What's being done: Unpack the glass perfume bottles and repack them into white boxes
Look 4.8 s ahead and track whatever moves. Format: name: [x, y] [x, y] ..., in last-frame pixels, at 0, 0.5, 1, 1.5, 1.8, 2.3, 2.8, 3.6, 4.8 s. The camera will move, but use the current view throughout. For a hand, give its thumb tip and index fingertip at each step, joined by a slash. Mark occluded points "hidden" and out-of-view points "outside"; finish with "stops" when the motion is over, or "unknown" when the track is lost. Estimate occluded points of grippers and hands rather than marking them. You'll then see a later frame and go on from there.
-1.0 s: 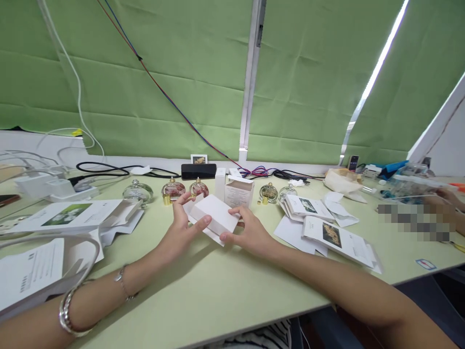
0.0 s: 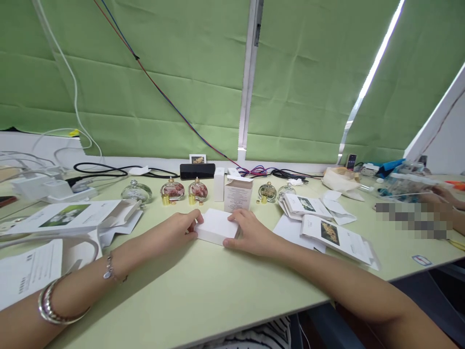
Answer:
plain white cardboard box insert: [217, 227] [217, 226] [219, 195] [194, 210] [203, 219] [178, 197] [190, 206] [197, 214] hidden
white printed perfume box: [238, 195] [238, 195] [238, 195] [238, 195] [238, 195] [224, 200] [219, 209] [222, 219] [211, 224]
left hand: [193, 232]/[198, 229] [195, 231]/[196, 232] [208, 215]/[192, 191] [216, 236]/[218, 215] [218, 249]/[222, 227] [211, 216]/[207, 207] [216, 224]/[203, 191] [221, 232]/[223, 207] [202, 217]/[207, 211]
right hand: [223, 244]/[226, 222] [225, 250]/[227, 224] [225, 224]/[235, 200] [223, 232]/[231, 201] [244, 202]/[257, 186] [236, 222]/[231, 209] [233, 232]/[222, 220] [231, 235]/[221, 219] [220, 235]/[222, 215]

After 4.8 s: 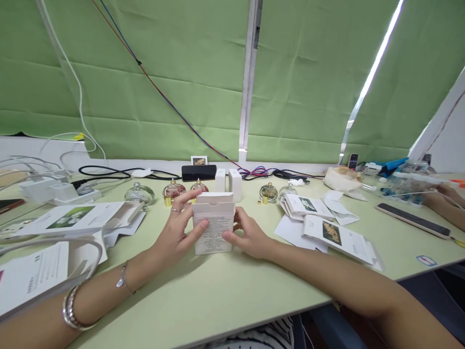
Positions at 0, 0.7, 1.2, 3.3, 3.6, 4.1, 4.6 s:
white printed perfume box: [213, 225] [246, 190] [251, 194] stops
round pink glass perfume bottle: [200, 188] [200, 188] [200, 188] [204, 226] [204, 227] [207, 227] [208, 228]
small gold spray nozzle: hidden [202, 204] [202, 204] hidden hidden hidden [210, 208]
left hand: [203, 218]/[208, 212] [206, 231]/[209, 227] [206, 231]/[208, 227] [212, 228]/[213, 218] [211, 228]/[213, 221] [214, 229]/[216, 220] [215, 230]/[218, 219]
right hand: [222, 235]/[223, 216] [248, 204]/[259, 197] [250, 200]/[264, 189] unknown

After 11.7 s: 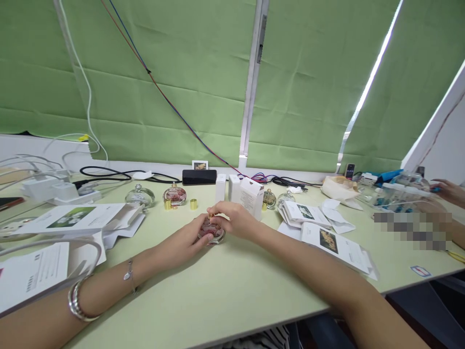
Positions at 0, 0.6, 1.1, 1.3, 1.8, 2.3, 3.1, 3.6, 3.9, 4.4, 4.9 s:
right hand: [211, 219]/[208, 219] [211, 219]/[207, 219] [211, 221]/[208, 218] [211, 220]/[206, 214] [213, 220]/[204, 208] [211, 214]/[208, 212] [214, 214]/[206, 215] stops

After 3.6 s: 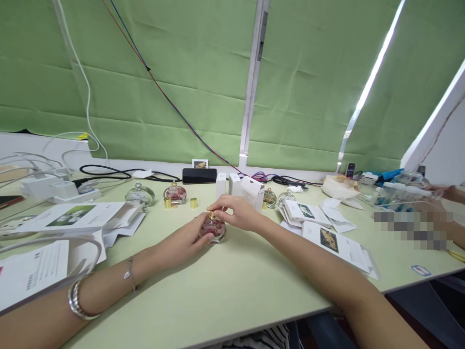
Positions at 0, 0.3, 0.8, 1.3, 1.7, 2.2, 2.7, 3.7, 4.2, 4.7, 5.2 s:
left hand: [214, 234]/[217, 225] [214, 234]/[217, 225] [214, 234]/[218, 225] [214, 234]/[217, 224] [214, 234]/[216, 224] [210, 233]/[216, 216] [209, 232]/[214, 213] [210, 233]/[216, 212] stops
right hand: [214, 213]/[207, 214] [216, 213]/[208, 215] [214, 213]/[208, 214] [215, 213]/[207, 215] [215, 212]/[207, 215] [217, 213]/[208, 215] [215, 215]/[207, 214] [213, 214]/[210, 214] [218, 210]/[216, 218] stops

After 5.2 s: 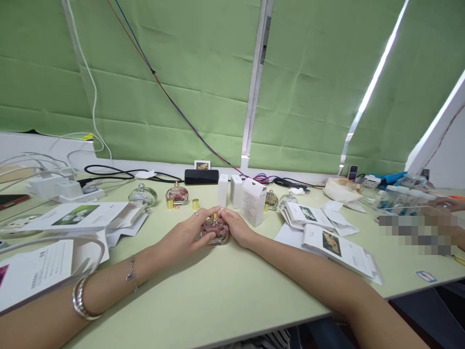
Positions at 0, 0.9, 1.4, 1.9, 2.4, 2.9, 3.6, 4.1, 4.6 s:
round pink glass perfume bottle: [216, 231] [219, 245] [219, 242] [220, 240] [218, 240] [219, 236] [219, 234] [219, 236] [220, 239]
gold perfume cap: [195, 204] [195, 204] [201, 205] [224, 213] [221, 219] stops
small gold spray nozzle: [216, 216] [220, 229] [220, 227] [220, 226] hidden hidden hidden hidden hidden
left hand: [212, 232]/[219, 211] [215, 246]/[226, 219] [214, 243]/[222, 216] [214, 241]/[221, 220] [216, 240]/[219, 210] [216, 238]/[219, 208] [217, 238]/[218, 209] [219, 240]/[220, 235] [219, 242]/[223, 233]
right hand: [219, 211]/[219, 219] [197, 212]/[191, 194] [202, 209]/[197, 202] [223, 213]/[229, 207] [221, 224]/[222, 214] [219, 250]/[218, 215] [218, 248]/[213, 214] [220, 241]/[218, 214] [252, 202]/[266, 190]

